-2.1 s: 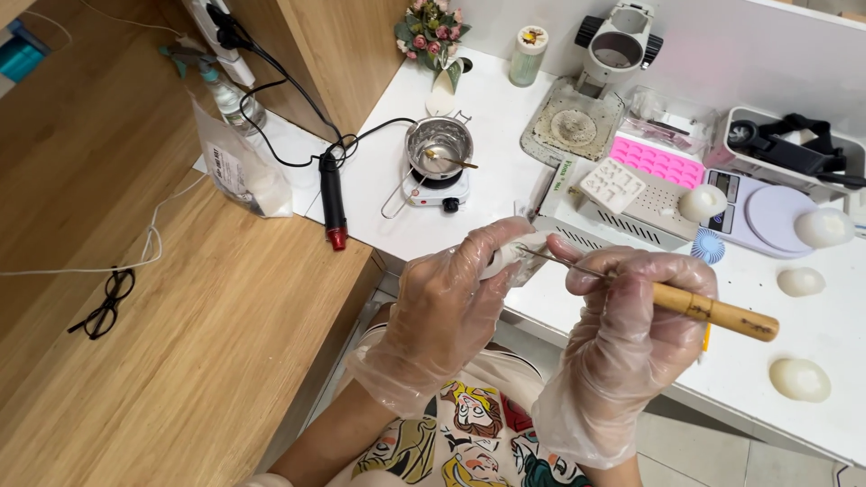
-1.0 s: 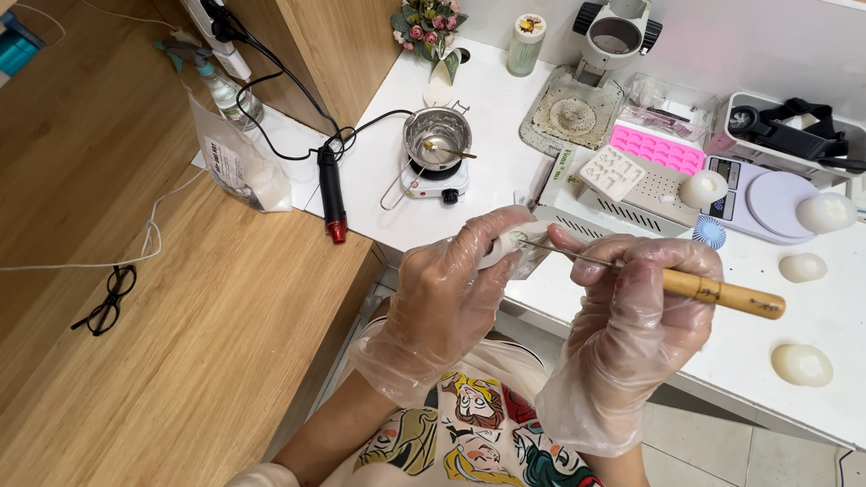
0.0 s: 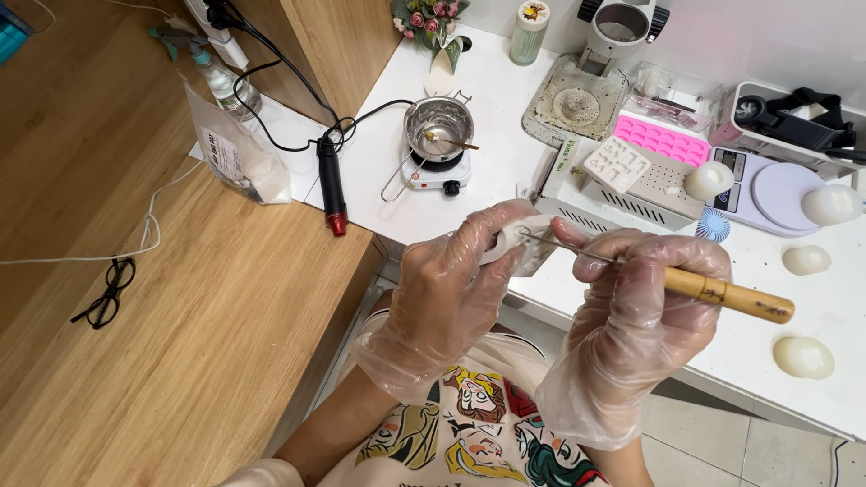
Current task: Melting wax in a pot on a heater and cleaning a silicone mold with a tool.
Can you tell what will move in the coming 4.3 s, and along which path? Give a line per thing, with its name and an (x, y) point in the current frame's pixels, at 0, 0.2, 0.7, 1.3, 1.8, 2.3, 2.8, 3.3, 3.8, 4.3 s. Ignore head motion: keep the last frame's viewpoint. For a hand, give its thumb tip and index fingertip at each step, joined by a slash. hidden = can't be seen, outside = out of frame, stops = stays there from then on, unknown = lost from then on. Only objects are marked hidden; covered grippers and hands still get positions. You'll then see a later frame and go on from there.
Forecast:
white silicone mold with leaf-shaped cavities: (521, 243) (521, 244) (506, 241) (500, 247) (503, 253) stops
needle tool with wooden handle: (670, 277) (669, 277) (674, 256) (712, 250) (630, 243) (628, 239) (630, 242) (635, 241) (619, 241) (621, 237)
left hand: (518, 248)/(521, 200) (518, 247)/(520, 200) (497, 234)/(489, 169) (485, 228)/(490, 216) (504, 243)/(498, 183) (504, 246)/(495, 186) (500, 240)/(496, 184) (473, 215)/(479, 199) stops
right hand: (654, 256)/(655, 263) (651, 254)/(653, 261) (650, 231)/(638, 227) (679, 224)/(669, 229) (599, 230)/(605, 225) (604, 227)/(605, 219) (613, 229)/(610, 231) (618, 235)/(614, 237) (599, 235)/(597, 240) (602, 231)/(596, 236)

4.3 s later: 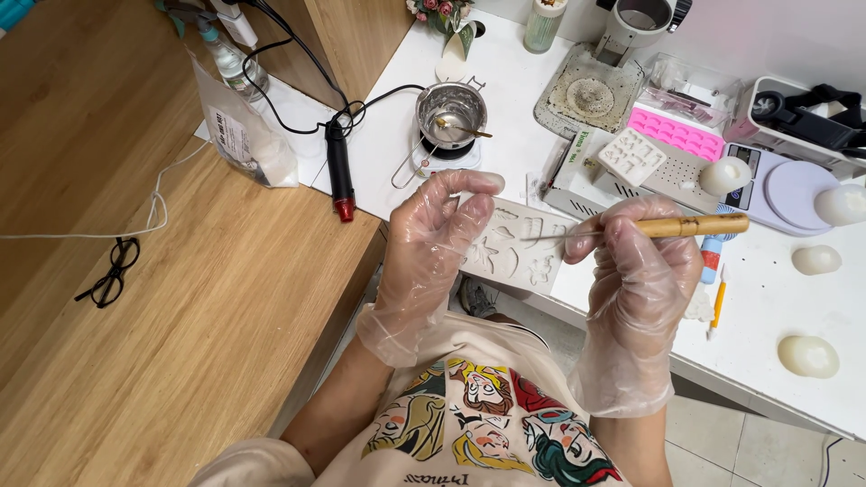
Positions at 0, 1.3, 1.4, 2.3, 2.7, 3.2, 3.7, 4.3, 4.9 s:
white silicone mold with leaf-shaped cavities: (514, 243) (509, 231) (510, 229) (513, 207) (531, 215) (534, 221) (533, 222) (532, 222) (514, 243)
needle tool with wooden handle: (643, 229) (628, 255) (630, 258) (646, 257) (625, 279) (603, 273) (602, 277) (611, 268) (629, 247)
left hand: (487, 201)/(493, 185) (480, 192)/(483, 175) (477, 192)/(482, 175) (461, 192)/(487, 166) (477, 202)/(504, 169) (491, 214)/(518, 182) (491, 215)/(515, 183) (489, 216)/(514, 185) (481, 210)/(485, 189)
right hand: (623, 222)/(617, 227) (586, 250)/(594, 250) (586, 248)/(595, 252) (603, 243)/(618, 231) (564, 241)/(585, 262) (553, 240)/(574, 252) (553, 242)/(573, 258) (564, 233)/(582, 247) (597, 210)/(588, 211)

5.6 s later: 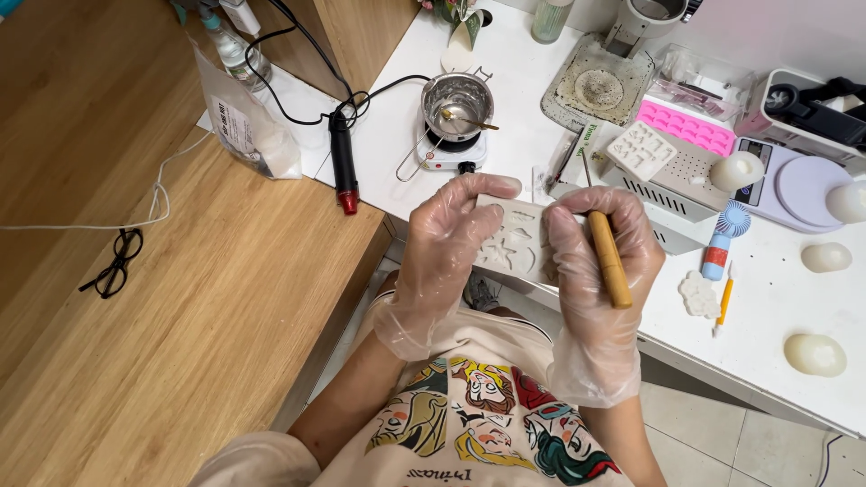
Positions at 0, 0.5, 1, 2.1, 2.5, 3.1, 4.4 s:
white silicone mold with leaf-shaped cavities: (525, 241) (518, 244) (508, 234) (504, 203) (506, 203) (510, 208) (499, 205)
needle tool with wooden handle: (604, 241) (595, 242) (616, 229) (620, 250) (655, 256) (682, 254) (630, 258)
left hand: (496, 216)/(514, 191) (465, 223)/(499, 196) (459, 178)/(485, 185) (465, 186)/(473, 165) (465, 187)/(472, 165) (471, 190)/(479, 169) (477, 187)/(493, 174)
right hand: (559, 212)/(572, 209) (551, 213)/(562, 211) (597, 199)/(574, 197) (591, 227)/(599, 231) (624, 223)/(620, 241) (651, 223)/(651, 235) (603, 239)/(600, 244)

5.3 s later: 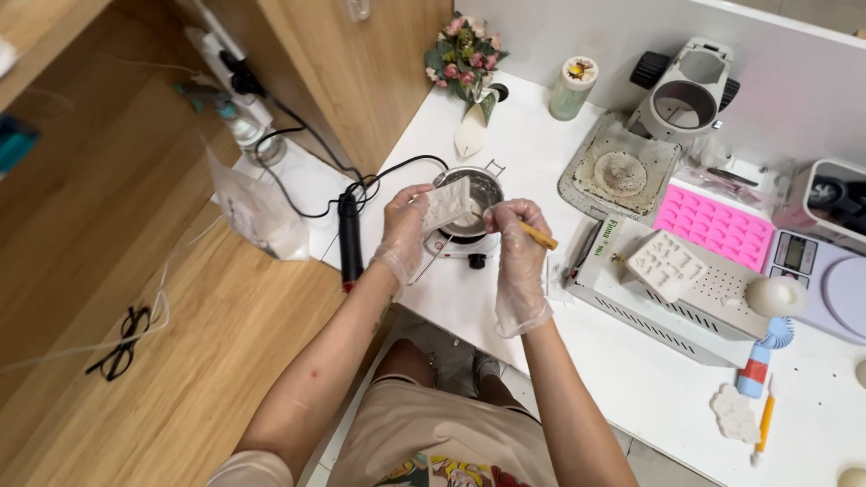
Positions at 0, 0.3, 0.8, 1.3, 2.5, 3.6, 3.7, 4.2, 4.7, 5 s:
white silicone mold with leaf-shaped cavities: (447, 203) (446, 205) (423, 207) (394, 226) (506, 383) (526, 401) (523, 420) (456, 445) (485, 428) (486, 424)
needle tool with wooden handle: (522, 226) (523, 224) (506, 245) (508, 256) (620, 417) (633, 393) (622, 393) (610, 390) outside (692, 461)
left hand: (423, 197)/(432, 191) (426, 194)/(435, 188) (405, 200)/(415, 191) (377, 219)/(386, 207) (410, 348)/(460, 315) (540, 474)/(547, 400) outside/(550, 429) outside/(490, 442) (517, 473)/(509, 416) (519, 473)/(516, 419)
right hand: (498, 209)/(502, 210) (503, 203)/(505, 207) (494, 246)/(492, 236) (498, 259)/(497, 247) (559, 392)/(559, 377) (585, 379)/(576, 363) (575, 390)/(566, 372) (631, 361)/(559, 344) outside/(641, 484) (677, 474)/(624, 462)

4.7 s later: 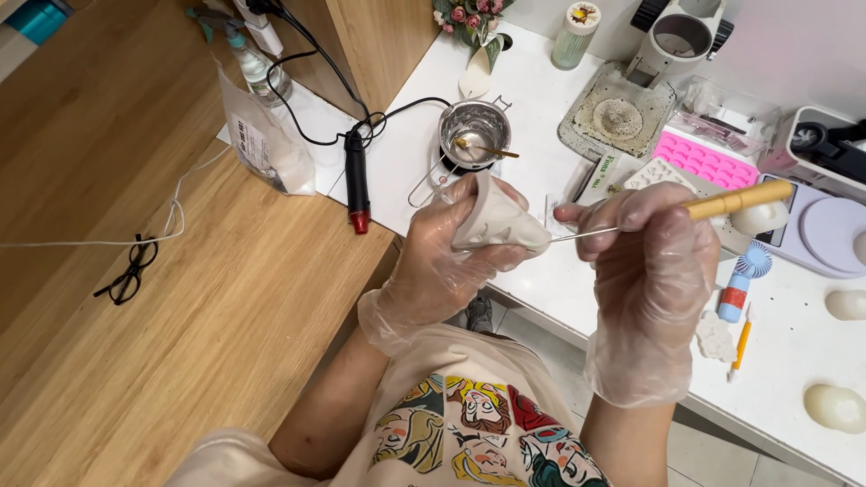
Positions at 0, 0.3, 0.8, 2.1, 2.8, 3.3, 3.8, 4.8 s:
white silicone mold with leaf-shaped cavities: (498, 219) (498, 223) (499, 227) (480, 210) (481, 209) (422, 212) (372, 228) (386, 233)
needle tool with wooden handle: (683, 214) (675, 203) (660, 202) (640, 279) (642, 277) (627, 184) (523, 164) (512, 164)
left hand: (525, 250)/(519, 210) (527, 255)/(524, 222) (526, 257)/(527, 220) (515, 218)/(493, 195) (518, 224)/(496, 194) (452, 220)/(433, 190) (386, 223)/(379, 210) (402, 231)/(395, 206)
right hand: (681, 220)/(632, 239) (662, 207)/(618, 234) (638, 201)/(609, 228) (600, 247)/(602, 250) (606, 245)/(602, 248) (604, 163)/(597, 167) (508, 159)/(503, 154) (499, 165)/(501, 152)

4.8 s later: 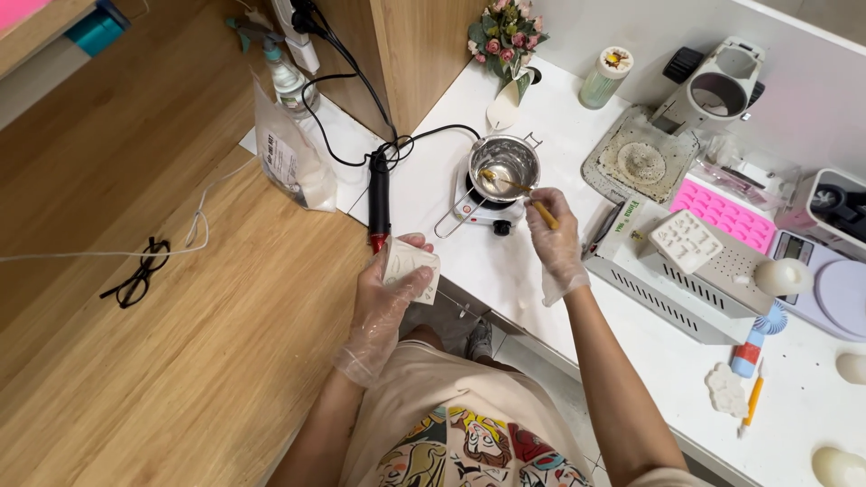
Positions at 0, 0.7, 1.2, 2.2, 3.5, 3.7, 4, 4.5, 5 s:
white silicone mold with leaf-shaped cavities: (411, 271) (408, 277) (482, 246) (534, 310) (581, 290) (577, 291) (571, 298) (581, 304) (575, 305)
needle tool with wooden handle: (539, 207) (561, 213) (577, 259) (603, 281) (662, 274) (664, 277) (660, 276) (687, 305) (667, 302)
left hand: (429, 271)/(422, 243) (424, 275)/(418, 244) (490, 273)/(493, 244) (523, 295)/(524, 290) (540, 312)/(536, 231) (540, 312)/(539, 235) (542, 306)/(546, 259) (550, 303)/(546, 258) (549, 305)/(549, 261)
right hand: (525, 206)/(528, 194) (543, 207)/(534, 205) (603, 253)/(562, 248) (564, 278)/(575, 253) (621, 282)/(649, 254) (621, 284)/(648, 254) (617, 285)/(637, 247) (665, 293)/(650, 287) (635, 287)/(636, 285)

